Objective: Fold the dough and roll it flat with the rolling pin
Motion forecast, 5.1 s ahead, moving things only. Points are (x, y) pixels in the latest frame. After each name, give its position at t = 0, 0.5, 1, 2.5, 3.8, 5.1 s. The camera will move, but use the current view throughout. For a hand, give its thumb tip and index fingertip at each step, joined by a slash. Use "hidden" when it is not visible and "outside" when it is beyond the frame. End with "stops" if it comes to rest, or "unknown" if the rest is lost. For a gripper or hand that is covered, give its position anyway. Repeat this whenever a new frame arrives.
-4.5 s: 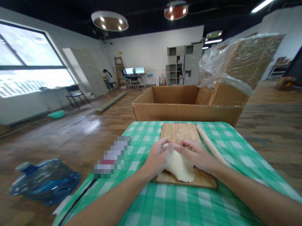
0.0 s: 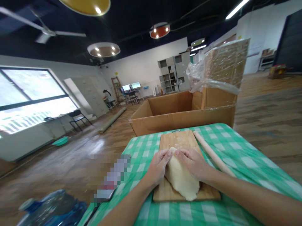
pale dough sheet: (182, 176) (183, 184) (182, 185) (170, 169) (170, 168) (165, 163)
left hand: (174, 152)/(178, 158) (175, 152)/(182, 158) (176, 151)/(181, 161) (162, 144)/(163, 156) (162, 145)/(163, 157) (158, 142)/(160, 150)
right hand: (175, 151)/(174, 162) (174, 153)/(171, 163) (175, 154)/(174, 164) (174, 156)/(182, 171) (173, 156)/(178, 167) (173, 161)/(182, 172)

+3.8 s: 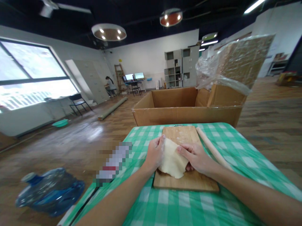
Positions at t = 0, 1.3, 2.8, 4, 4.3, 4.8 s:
pale dough sheet: (172, 159) (167, 153) (176, 154) (176, 158) (176, 160) (181, 163)
left hand: (166, 136)/(165, 147) (162, 133)/(163, 141) (171, 140)/(173, 143) (174, 154)/(175, 142) (174, 146)/(174, 138) (184, 152)/(179, 139)
right hand: (177, 148)/(179, 158) (176, 152)/(183, 164) (178, 142)/(178, 144) (178, 166)/(174, 145) (178, 151)/(176, 140) (180, 152)/(174, 140)

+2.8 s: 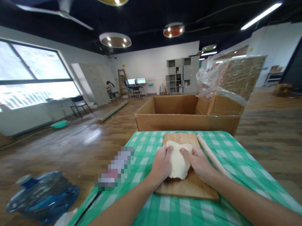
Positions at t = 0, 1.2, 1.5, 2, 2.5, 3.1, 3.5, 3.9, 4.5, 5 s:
pale dough sheet: (178, 160) (178, 164) (178, 167) (182, 170) (180, 168) stops
left hand: (173, 147)/(175, 150) (175, 161)/(176, 149) (176, 153)/(175, 144) (185, 158)/(180, 146) (185, 153)/(182, 145) (171, 147)/(173, 147) (172, 149)/(173, 147) (169, 147)/(173, 145) (166, 146)/(170, 144) (165, 146)/(169, 142)
right hand: (180, 149)/(179, 151) (179, 172)/(176, 152) (179, 158)/(177, 147) (181, 159)/(175, 147) (181, 161)/(174, 147) (181, 143)/(191, 148) (172, 147)/(180, 144) (173, 156)/(179, 153) (168, 145)/(177, 147) (169, 132)/(176, 139)

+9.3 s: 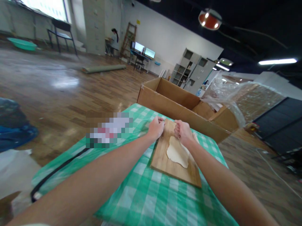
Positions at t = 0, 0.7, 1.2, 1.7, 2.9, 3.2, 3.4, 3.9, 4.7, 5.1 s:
pale dough sheet: (177, 153) (177, 153) (177, 153) (177, 153) (177, 153) (177, 153) (187, 155) (183, 153) (193, 155) (202, 149)
left hand: (163, 122)/(164, 121) (163, 123)/(164, 121) (164, 123)/(164, 122) (164, 123)/(164, 121) (164, 123)/(165, 122) (171, 127)/(173, 126) (183, 145)/(185, 143) (180, 145)/(178, 138) (187, 145)/(184, 137) (195, 144)/(190, 140)
right hand: (175, 119)/(181, 127) (167, 144)/(174, 156) (179, 131)/(185, 143) (180, 130)/(184, 143) (175, 160)/(181, 168) (189, 153)/(192, 162) (188, 147)/(188, 148) (185, 150)/(184, 143) (189, 151)/(194, 136) unknown

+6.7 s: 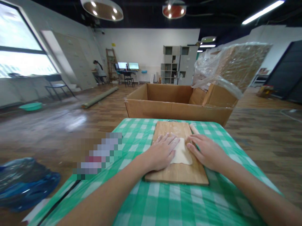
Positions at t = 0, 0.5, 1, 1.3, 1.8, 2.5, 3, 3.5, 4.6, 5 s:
pale dough sheet: (179, 152) (179, 152) (179, 152) (178, 145) (177, 141) (173, 155) (173, 155) (173, 154) (173, 149) (172, 148)
wooden rolling pin: (195, 132) (206, 145) (202, 128) (199, 128) (200, 128) (194, 130) (178, 154) (178, 154) (177, 156) (176, 156)
left hand: (177, 151)/(181, 141) (187, 163)/(187, 144) (181, 162)/(177, 150) (177, 158)/(173, 158) (178, 148)/(175, 150) (164, 128)/(165, 127) (165, 132)/(165, 134) (167, 142)/(166, 142) (168, 138)/(166, 137) (167, 143)/(163, 143)
right hand: (190, 145)/(188, 141) (202, 140)/(206, 146) (200, 132)/(203, 133) (198, 134)/(201, 134) (198, 134)/(201, 133) (195, 138)/(197, 135) (186, 159)/(186, 155) (187, 157)/(189, 155) (179, 162)/(176, 151) (180, 163)/(178, 153)

